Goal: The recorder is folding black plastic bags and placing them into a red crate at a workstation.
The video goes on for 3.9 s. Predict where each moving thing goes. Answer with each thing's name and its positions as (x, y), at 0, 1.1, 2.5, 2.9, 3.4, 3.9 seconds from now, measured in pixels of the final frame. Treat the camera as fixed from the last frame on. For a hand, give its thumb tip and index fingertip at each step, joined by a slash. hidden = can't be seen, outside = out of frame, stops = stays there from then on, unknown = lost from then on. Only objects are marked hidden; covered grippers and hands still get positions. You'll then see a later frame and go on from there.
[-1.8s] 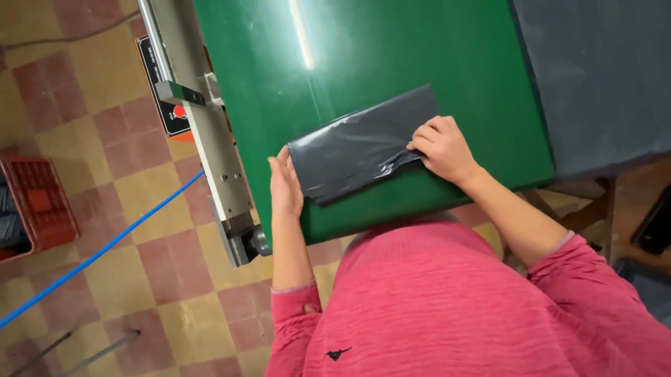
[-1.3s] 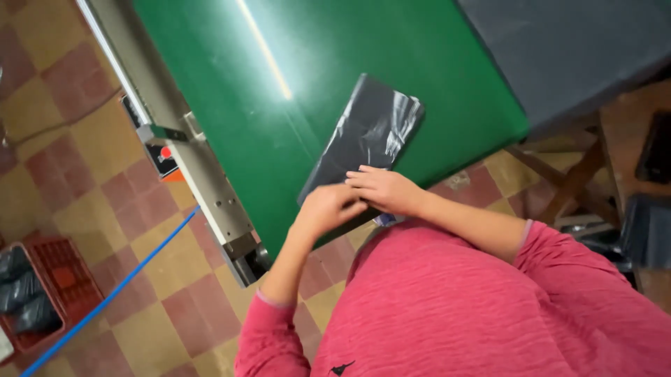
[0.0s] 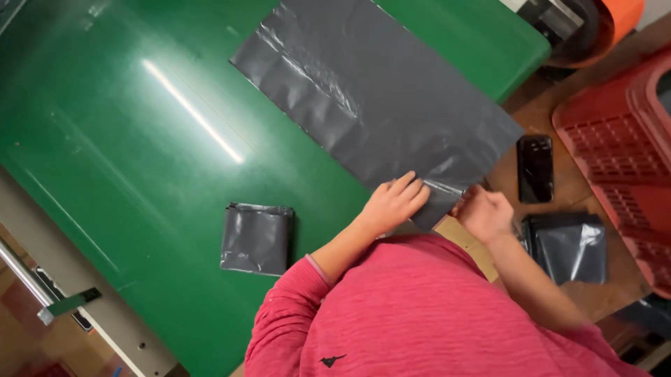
black plastic bag: (257, 239) (257, 239) (257, 239) (257, 239) (271, 247) (299, 256)
black plastic bag: (375, 99) (354, 109) (401, 116) (382, 132) (272, 229) (299, 246)
left hand: (415, 199)/(425, 186) (303, 96)/(294, 92) (380, 111)/(359, 113) (361, 173)/(345, 171) (247, 234)/(227, 236) (293, 262)/(282, 258)
right hand: (486, 194)/(469, 184) (348, 42)/(341, 31) (422, 130)/(412, 127) (393, 147)/(389, 122) (281, 245)/(285, 221) (317, 252)/(314, 216)

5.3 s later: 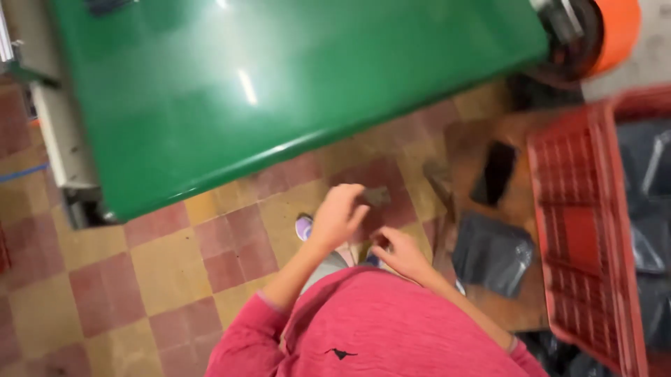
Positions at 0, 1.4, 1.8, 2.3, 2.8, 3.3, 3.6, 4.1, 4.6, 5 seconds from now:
black plastic bag: (108, 5) (134, 111) (131, 93) (107, 66) (183, 43) (173, 39) (174, 70) (198, 90) (238, 88) (218, 71)
left hand: (365, 208)/(360, 189) (216, 145)/(180, 120) (218, 148)/(182, 124) (139, 191)/(128, 183) (127, 35)/(121, 35) (140, 45)/(170, 57) (105, 103)/(156, 93) (187, 144)/(183, 143) (212, 78)/(204, 89) (260, 90)/(240, 59)
right hand: (375, 250)/(376, 242) (244, 131)/(270, 113) (236, 135)/(256, 127) (263, 130)/(261, 126) outside (205, 10)/outside (235, 80)/(224, 72) (193, 147)/(176, 126) (261, 99)/(261, 97) (343, 167)/(335, 172)

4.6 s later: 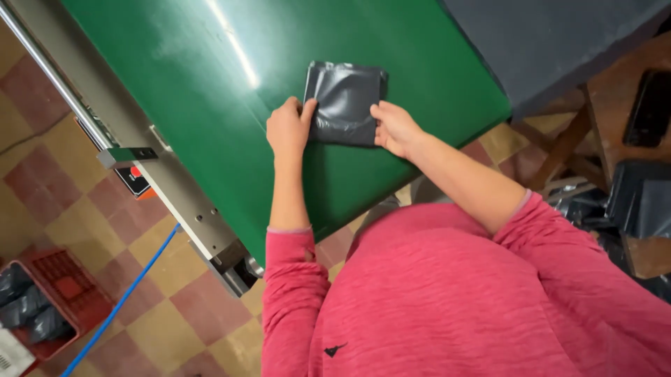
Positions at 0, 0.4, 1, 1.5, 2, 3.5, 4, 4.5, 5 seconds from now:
black plastic bag: (345, 103) (341, 100) (344, 104) (344, 104) (344, 104) (344, 104) (344, 104) (361, 118) (434, 122)
black plastic bag: (545, 42) (545, 42) outside outside outside outside (540, 8) (348, 121) (479, 122)
left hand: (315, 101)/(302, 114) (398, 106)/(369, 77) (535, 107)/(563, 82) outside outside outside/(503, 0) (499, 37)/(485, 35) (344, 104)/(316, 99) (418, 129)/(424, 117)
right hand: (372, 107)/(367, 104) (482, 158)/(470, 164) (632, 85)/(654, 58) outside outside (575, 20)/(568, 21) (542, 30)/outside (377, 118)/(385, 89) (447, 123)/(461, 70)

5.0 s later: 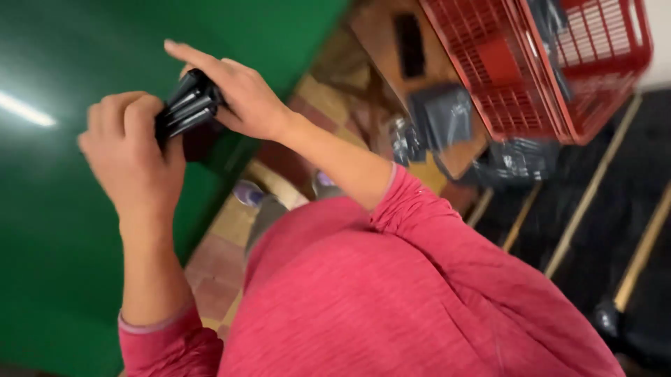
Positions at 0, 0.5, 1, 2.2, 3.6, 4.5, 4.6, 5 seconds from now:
black plastic bag: (189, 113) (446, 141) (428, 126) hidden hidden hidden hidden hidden
black plastic bag: (187, 103) (450, 135) (433, 120) (439, 104) stops
black plastic bag: hidden hidden hidden outside outside outside (14, 164) (7, 175)
left hand: (170, 127)/(160, 113) (427, 133)/(424, 121) (446, 97)/(430, 79) (100, 199)/(27, 195) outside outside outside (63, 256)/outside
right hand: (215, 107)/(187, 44) (459, 147)/(466, 142) (443, 138)/(430, 136) (128, 123)/(136, 116) outside/(130, 51) outside (81, 108)/(58, 106) (133, 148)/(103, 142)

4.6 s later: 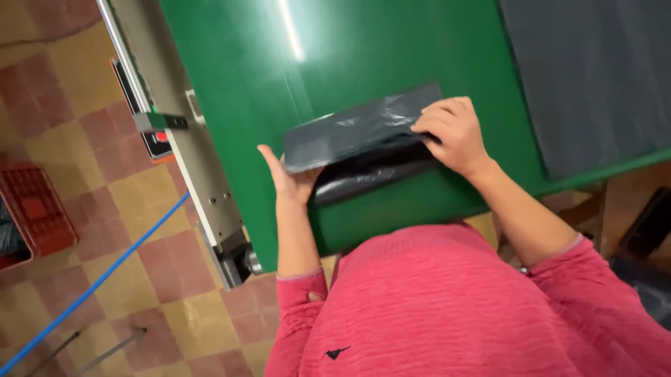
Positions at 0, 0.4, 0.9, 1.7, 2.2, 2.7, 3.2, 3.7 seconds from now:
black plastic bag: (365, 141) (368, 152) (399, 158) (423, 143) (423, 143) (423, 143) (423, 143) hidden
black plastic bag: (589, 79) (589, 79) (589, 79) (589, 79) (649, 2) (630, 13) (624, 8) (600, 1)
left hand: (261, 147)/(308, 132) (332, 203)/(311, 180) (374, 138)/(371, 151) (540, 192)/(562, 152) (551, 148)/(555, 145) (556, 164)/(563, 151) outside outside
right hand: (423, 136)/(419, 131) (420, 173)/(412, 161) (394, 197)/(389, 184) (580, 186)/(595, 157) (632, 163)/(656, 118) outside outside outside

